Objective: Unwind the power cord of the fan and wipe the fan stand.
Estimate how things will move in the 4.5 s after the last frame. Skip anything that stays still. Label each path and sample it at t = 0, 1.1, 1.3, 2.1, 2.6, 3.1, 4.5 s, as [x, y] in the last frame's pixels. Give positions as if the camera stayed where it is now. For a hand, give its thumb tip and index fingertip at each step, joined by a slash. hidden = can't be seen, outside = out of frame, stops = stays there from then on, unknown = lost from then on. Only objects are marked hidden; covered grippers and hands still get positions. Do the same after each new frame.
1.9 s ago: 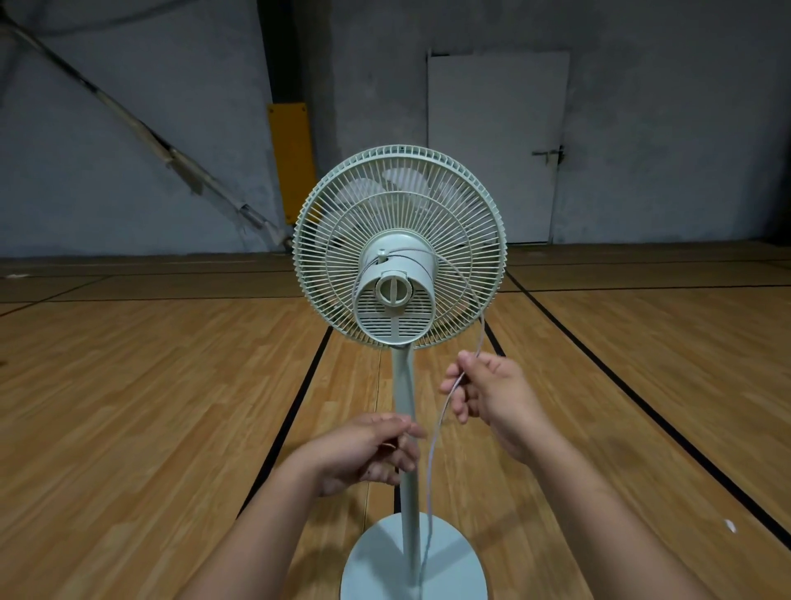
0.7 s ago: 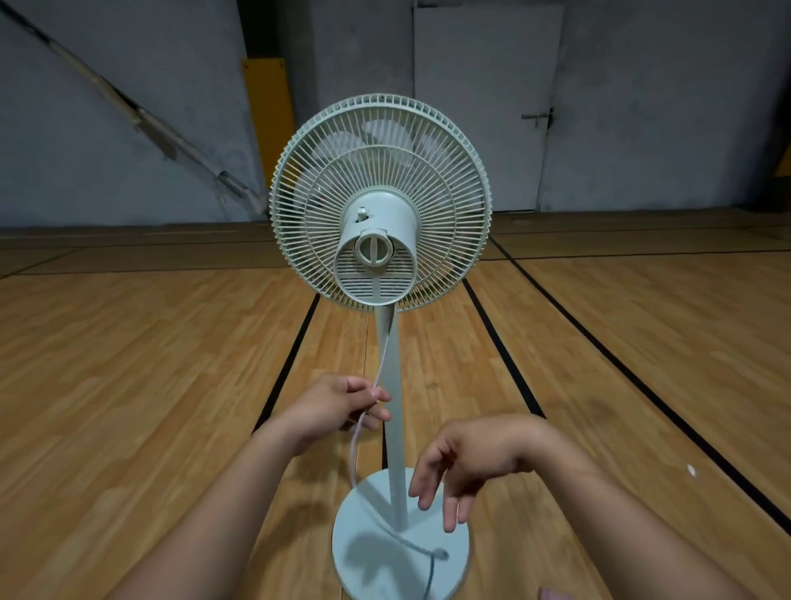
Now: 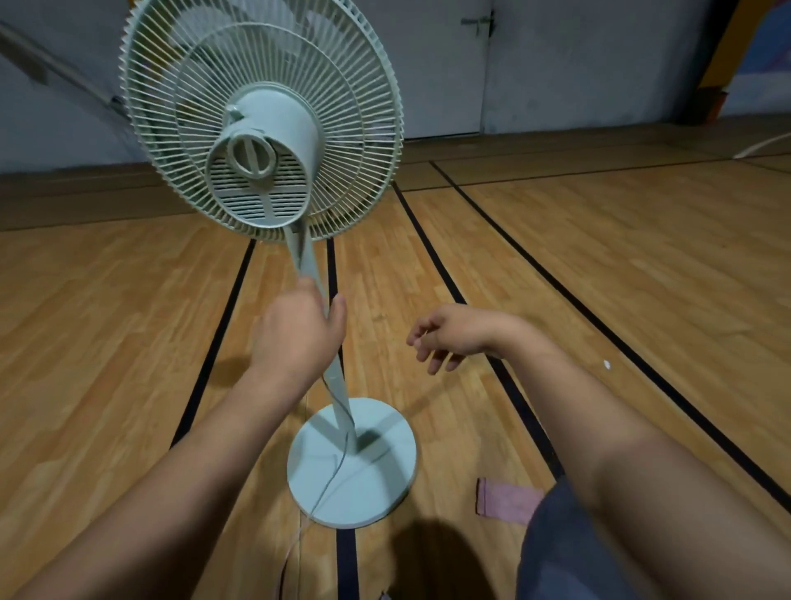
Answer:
white power cord: [341, 414] [350, 433] [350, 433] [350, 433] [350, 433] [350, 433] [343, 437]
pink cloth: [509, 501] [513, 493] [507, 495] [513, 463] [484, 390] [405, 337] [243, 253]
left hand: [339, 293]/[315, 306] [488, 476]/[487, 484] [493, 487]/[487, 492] [484, 466]/[478, 469] [462, 407]/[459, 390] [365, 333]/[360, 339] [305, 365]/[327, 383]
right hand: [420, 342]/[412, 345] [535, 486]/[535, 491] [529, 498]/[529, 499] [526, 459]/[528, 446] [490, 381]/[483, 356] [421, 318]/[414, 315] [298, 249]/[278, 245]

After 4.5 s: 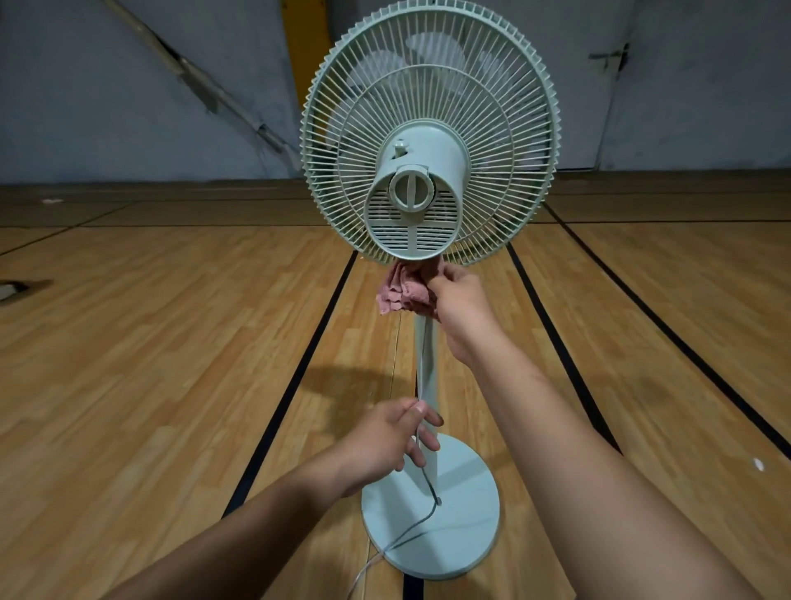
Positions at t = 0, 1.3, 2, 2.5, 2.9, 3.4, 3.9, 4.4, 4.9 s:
white power cord: [426, 476] [418, 496] [456, 466] [448, 467] [454, 486] [457, 509] [468, 507] [469, 482] [459, 460]
pink cloth: [408, 288] [410, 356] [425, 350] [427, 400] [434, 435] [442, 457] [438, 484] [437, 465] [433, 446]
left hand: [417, 400]/[436, 423] [414, 443]/[428, 472] [388, 427]/[399, 441] [442, 335]/[435, 337] [428, 323]/[418, 337] [446, 381]/[437, 382] [376, 358]/[376, 365] [417, 395]/[408, 403] [414, 369]/[403, 380]
right hand: [428, 281]/[411, 274] [424, 338]/[415, 350] [437, 333]/[427, 345] [438, 377]/[430, 389] [440, 414]/[444, 430] [445, 436]/[461, 453] [436, 459]/[454, 477] [437, 438]/[449, 453] [434, 422]/[440, 440]

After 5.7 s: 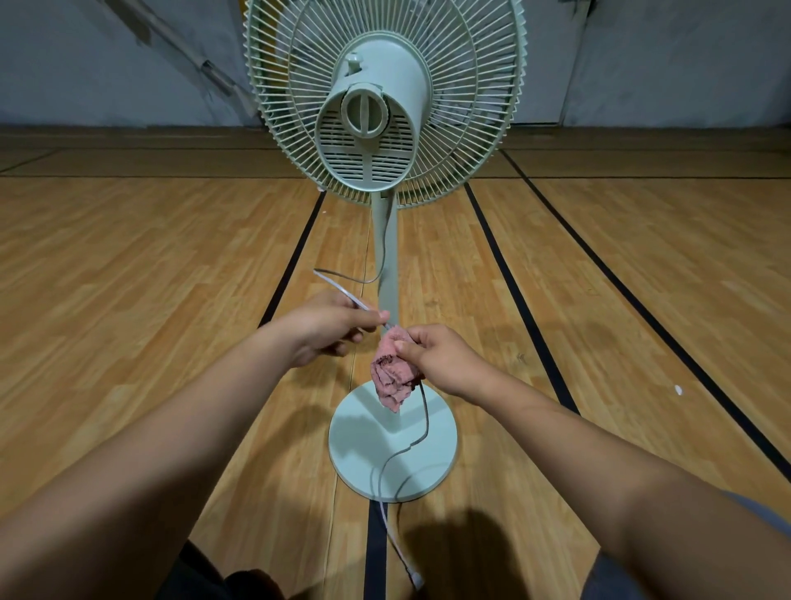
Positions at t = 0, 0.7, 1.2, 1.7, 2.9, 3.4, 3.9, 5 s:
white power cord: [367, 308] [324, 293] [302, 278] [263, 267] [295, 267] [220, 271] [336, 289] [282, 278]
pink cloth: [394, 370] [397, 375] [398, 374] [403, 365] [401, 373] [409, 382] [400, 374] [393, 372]
left hand: [388, 316]/[381, 323] [275, 258]/[277, 263] [368, 307]/[366, 317] [316, 272]/[319, 280] [323, 275]/[336, 290] [248, 261]/[274, 270] [363, 302]/[368, 314] [334, 280]/[341, 293]
right hand: [395, 341]/[396, 358] [394, 351]/[411, 369] [397, 349]/[412, 366] [403, 342]/[412, 358] [399, 350]/[412, 366] [406, 357]/[419, 370] [399, 353]/[410, 372] [393, 364]/[386, 366]

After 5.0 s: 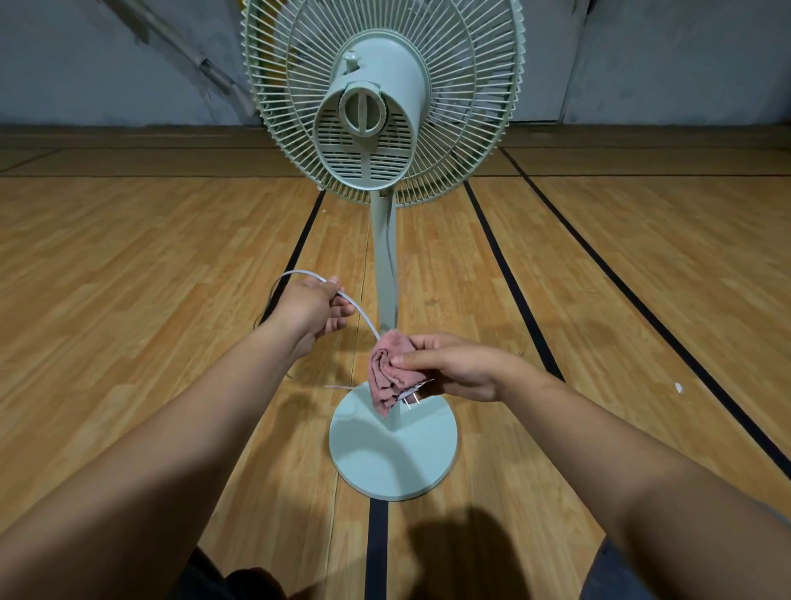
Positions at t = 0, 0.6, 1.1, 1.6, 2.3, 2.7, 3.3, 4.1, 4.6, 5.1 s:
white power cord: [282, 277] [270, 285] [269, 301] [277, 313] [424, 421] [411, 437] [392, 477] [384, 457] [396, 434] [396, 434]
pink cloth: [393, 370] [389, 366] [409, 348] [437, 337] [435, 358] [432, 406] [444, 474] [428, 464] [410, 373] [402, 342]
left hand: [333, 278]/[340, 291] [321, 277]/[330, 290] [317, 287]/[328, 298] [323, 302]/[335, 312] [371, 404]/[379, 422] [388, 456]/[387, 467] [393, 532]/[395, 543] [371, 494]/[377, 501] [388, 374]/[385, 361] [384, 325]/[378, 331]
right hand: [392, 363]/[386, 365] [389, 362]/[387, 373] [412, 341]/[412, 359] [438, 334]/[441, 343] [437, 358]/[446, 353] [440, 405]/[443, 403] [451, 467]/[448, 466] [437, 454]/[431, 454] [440, 370]/[422, 371] [430, 303]/[403, 334]

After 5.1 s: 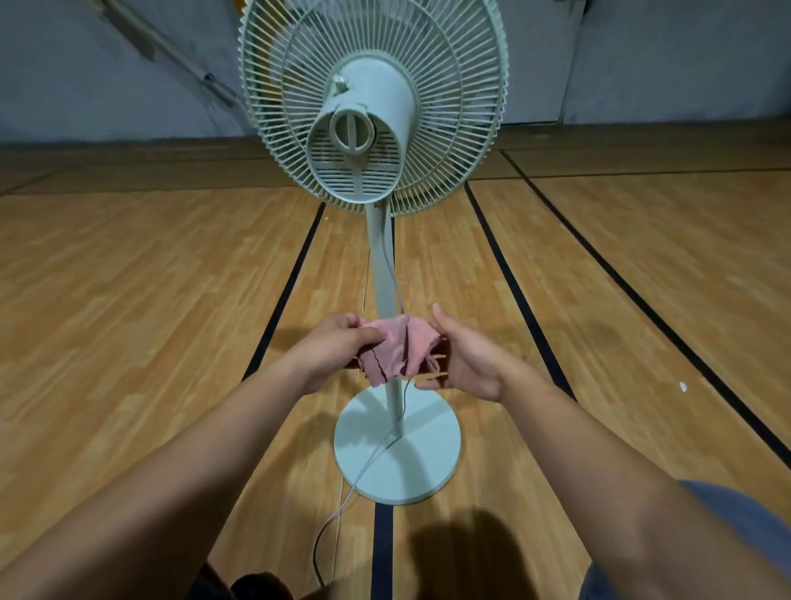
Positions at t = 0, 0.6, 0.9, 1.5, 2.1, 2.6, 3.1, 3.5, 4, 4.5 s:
white power cord: [386, 443] [386, 443] [395, 372] [339, 224] [258, 290] [268, 288] [275, 294] [279, 303] [278, 321] [277, 327]
pink cloth: [399, 348] [437, 311] [462, 299] [436, 260] [365, 236] [370, 229] [375, 297] [378, 315] [374, 242] [383, 341]
left hand: [382, 332]/[376, 337] [392, 257]/[367, 260] [374, 249]/[375, 256] [351, 233]/[344, 222] [353, 213]/[319, 108] [368, 186]/[329, 94] [376, 186]/[336, 92] [378, 186]/[344, 94] [377, 188]/[343, 98] [376, 187]/[337, 99]
right hand: [425, 310]/[400, 340] [447, 301]/[434, 295] [467, 298]/[459, 286] [433, 259]/[434, 252] [384, 225]/[388, 215] [374, 211]/[375, 208] [379, 303]/[370, 289] [384, 317]/[380, 301] [371, 258]/[375, 222] [391, 346]/[376, 342]

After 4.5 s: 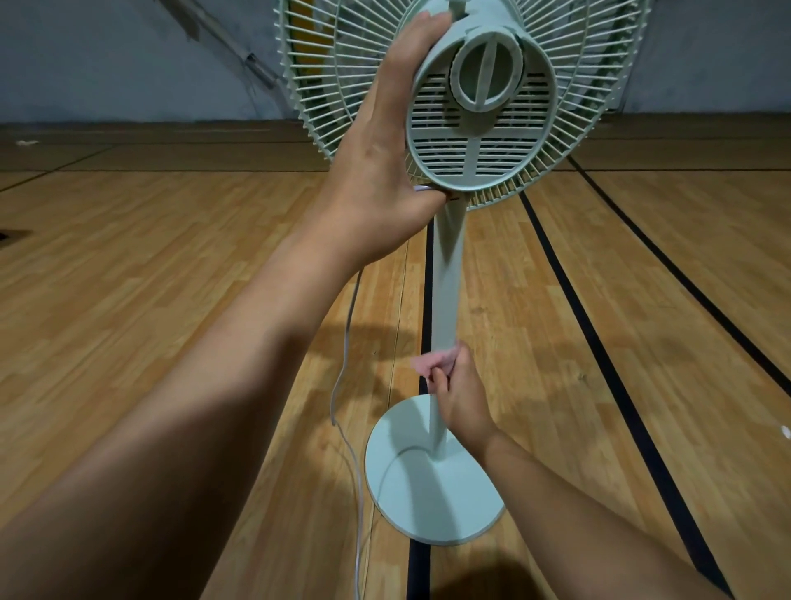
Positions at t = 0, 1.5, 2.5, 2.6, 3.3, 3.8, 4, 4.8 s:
white power cord: [334, 408] [343, 408] [368, 429] [362, 429] [359, 431] [388, 393] stops
pink cloth: [436, 364] [434, 363] [463, 353] [464, 354] [434, 349] [418, 293] [425, 272] [440, 230]
left hand: [464, 173]/[423, 40] [457, 176]/[409, 44] [408, 331]/[409, 337] [405, 346]/[406, 352] [413, 333]/[404, 332] [391, 256]/[395, 243] [414, 233]/[412, 222] [420, 186]/[403, 191]
right hand: [446, 370]/[429, 364] [450, 369]/[430, 365] [479, 342]/[486, 343] [489, 340]/[487, 343] [461, 355]/[447, 338] [474, 201]/[519, 133] [448, 202]/[520, 48] [484, 94]/[494, 22]

